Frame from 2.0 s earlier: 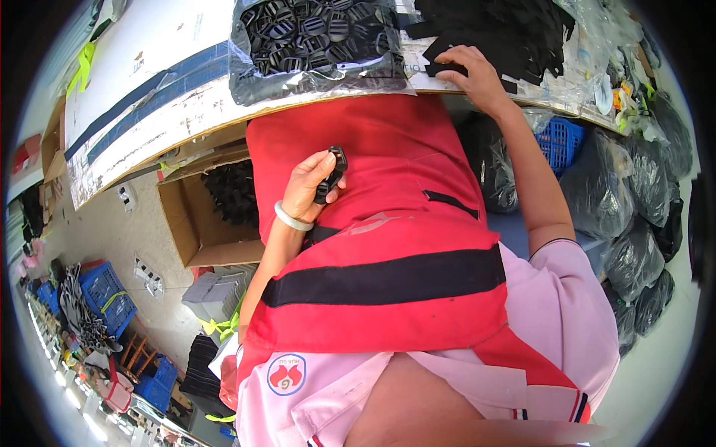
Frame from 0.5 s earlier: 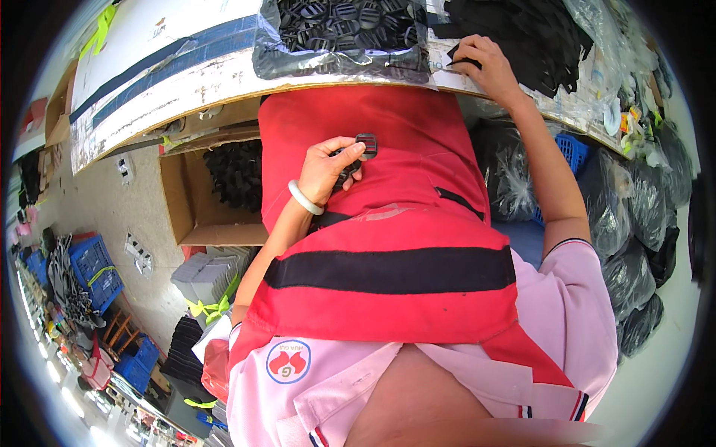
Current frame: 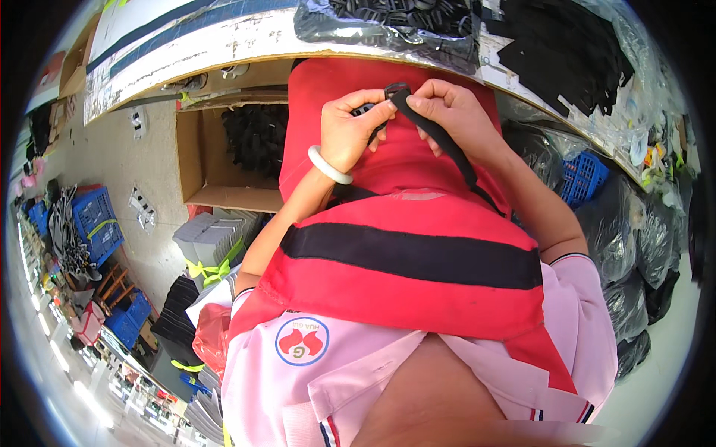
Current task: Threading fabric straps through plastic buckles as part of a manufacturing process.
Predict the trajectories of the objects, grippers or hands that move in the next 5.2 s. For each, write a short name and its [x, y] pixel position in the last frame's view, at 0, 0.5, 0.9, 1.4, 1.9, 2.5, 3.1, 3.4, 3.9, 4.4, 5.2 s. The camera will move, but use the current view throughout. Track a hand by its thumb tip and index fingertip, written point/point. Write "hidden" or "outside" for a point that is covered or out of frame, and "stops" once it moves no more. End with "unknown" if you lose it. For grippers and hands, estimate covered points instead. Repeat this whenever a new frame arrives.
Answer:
black fabric strap: [442, 136] [418, 119] [413, 126] [396, 114] [380, 125] [381, 131] [360, 146] hidden hidden hidden hidden
black plastic buckle: [396, 92] [387, 92] [380, 94] [378, 93] [383, 116] [385, 138] [360, 149] hidden hidden hidden hidden
black plastic buckle: hidden hidden hidden hidden hidden hidden hidden [288, 148] [326, 133] [353, 107] [374, 114]
handful of black plastic buckles: [367, 115] [361, 115] [358, 130] [357, 119] [346, 116] [341, 131] [269, 159] [293, 166] [331, 170] [343, 149] [355, 146]
left hand: [393, 105]/[394, 100] [382, 107]/[381, 97] [367, 97]/[378, 97] [374, 97]/[377, 92] [378, 123]/[380, 110] [374, 142]/[377, 133] [289, 148]/[282, 124] [323, 158]/[294, 100] [348, 149]/[339, 102] [339, 116]/[362, 111] [372, 115]/[378, 118]
right hand: [412, 100]/[414, 110] [401, 87]/[396, 88] [392, 93]/[383, 94] [394, 101]/[401, 107] [394, 100]/[387, 108] [386, 108]/[391, 102] [359, 163]/[357, 151] [302, 169]/[299, 169] [337, 127]/[339, 131] [368, 99]/[364, 106] [518, 99]/[527, 88]

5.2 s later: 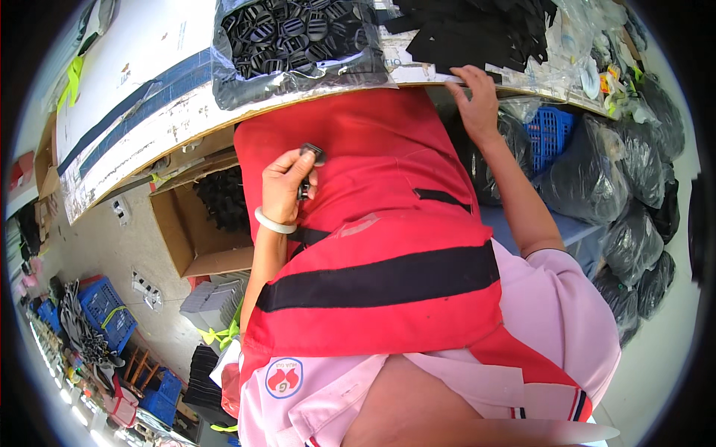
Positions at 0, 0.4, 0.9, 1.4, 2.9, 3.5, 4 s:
black fabric strap: [464, 74] [432, 76] [394, 113] [357, 160] [324, 155] [313, 169] [243, 216]
black plastic buckle: [312, 153] [352, 180] [323, 139] [315, 137] [309, 141] [319, 177] [244, 215]
handful of black plastic buckles: [303, 188] [327, 187] [303, 161] [298, 158] [287, 166] hidden hidden
left hand: [309, 154]/[317, 155] [351, 188]/[354, 186] [326, 148]/[328, 154] [319, 149]/[316, 143] [309, 151]/[307, 141] [311, 186]/[312, 173] [241, 226]/[239, 212]
right hand: [447, 86]/[452, 71] [427, 83]/[428, 74] [374, 86]/[376, 88] [328, 140]/[334, 147] [320, 142]/[331, 153] [320, 147]/[319, 148] [296, 187]/[290, 175]

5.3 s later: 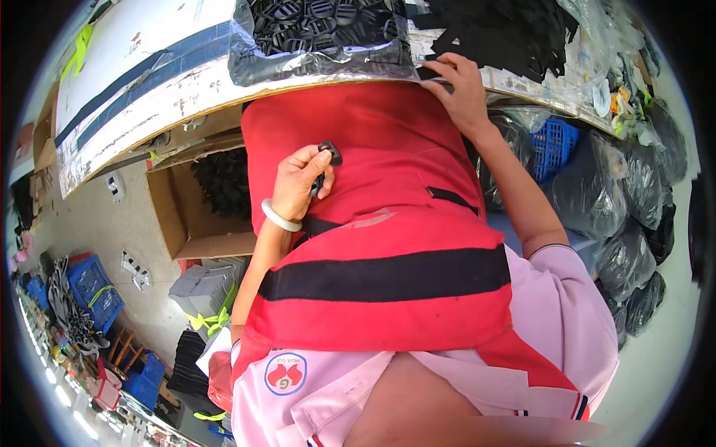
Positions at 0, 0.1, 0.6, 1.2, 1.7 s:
black fabric strap: [434, 74] [434, 76] [394, 165] [372, 160] [377, 151]
black plastic buckle: [330, 153] [333, 152] [335, 142] [326, 134] [329, 132]
handful of black plastic buckles: [318, 183] [319, 180] [310, 152] [307, 153] [305, 171]
left hand: [325, 153]/[331, 160] [329, 154]/[335, 156] [336, 142]/[335, 136] [330, 142]/[325, 119] [305, 135]/[310, 124]
right hand: [431, 74]/[434, 59] [427, 84]/[427, 71] [364, 125]/[363, 131] [340, 130]/[342, 143] [334, 125]/[328, 127]

